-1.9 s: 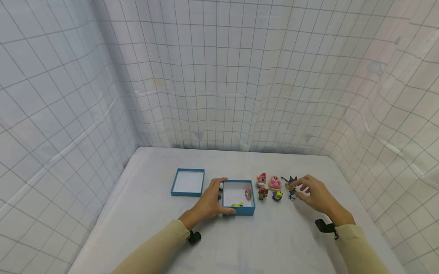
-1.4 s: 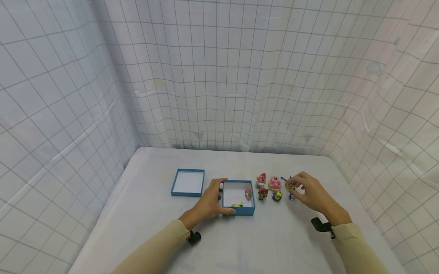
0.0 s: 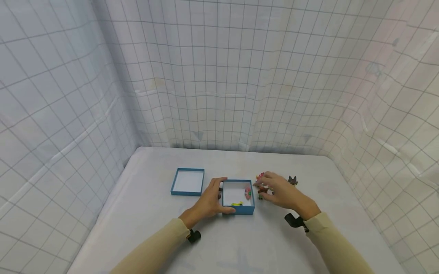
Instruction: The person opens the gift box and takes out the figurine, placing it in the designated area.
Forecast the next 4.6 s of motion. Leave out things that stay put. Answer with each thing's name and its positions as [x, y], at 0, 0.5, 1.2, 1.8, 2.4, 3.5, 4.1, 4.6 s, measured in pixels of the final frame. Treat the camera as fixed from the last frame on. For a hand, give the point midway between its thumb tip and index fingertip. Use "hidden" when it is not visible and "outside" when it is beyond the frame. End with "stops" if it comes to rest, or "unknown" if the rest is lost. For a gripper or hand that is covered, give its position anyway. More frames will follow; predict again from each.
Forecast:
yellow and green minion figurine: [237, 205] [237, 205] [237, 205] [235, 203] [232, 202] [230, 201] [231, 198] [235, 195]
right hand: [250, 190] [239, 193] [230, 200] [226, 202] [223, 198] [222, 202] [222, 200] [227, 194]

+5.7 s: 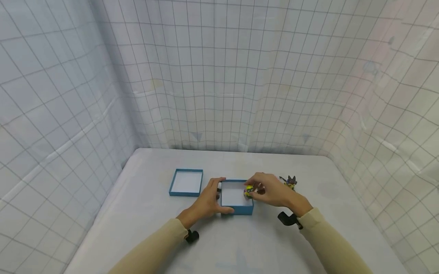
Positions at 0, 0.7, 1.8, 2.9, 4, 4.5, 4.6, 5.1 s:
yellow and green minion figurine: [248, 191] [254, 193] [260, 201] [263, 208] stops
right hand: [240, 190] [246, 193] [253, 201] [256, 208] [257, 209] [259, 205] [259, 203] [256, 196]

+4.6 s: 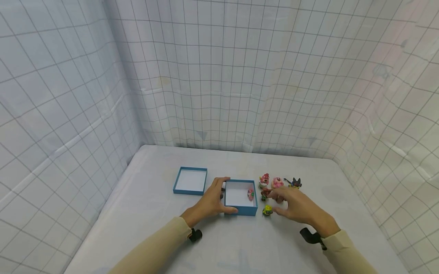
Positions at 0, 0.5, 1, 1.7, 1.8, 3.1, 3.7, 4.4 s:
right hand: [264, 204] [261, 197] [252, 192] [240, 189] [240, 190] [242, 196] [240, 196] [236, 193]

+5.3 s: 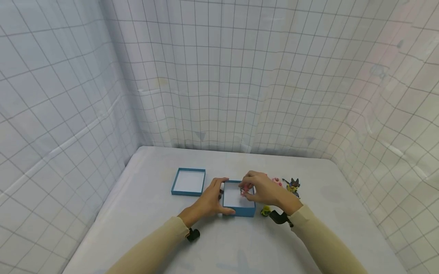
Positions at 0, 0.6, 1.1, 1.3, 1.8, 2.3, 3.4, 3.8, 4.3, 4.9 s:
small pink figurine: [245, 193] [249, 191] [253, 191] [256, 191] [264, 193] [272, 196] [280, 202] [280, 204] [281, 206] [281, 209]
right hand: [235, 192] [240, 192] [244, 193] [247, 193] [256, 194] [263, 197] [270, 203] [271, 205] [271, 206] [270, 211]

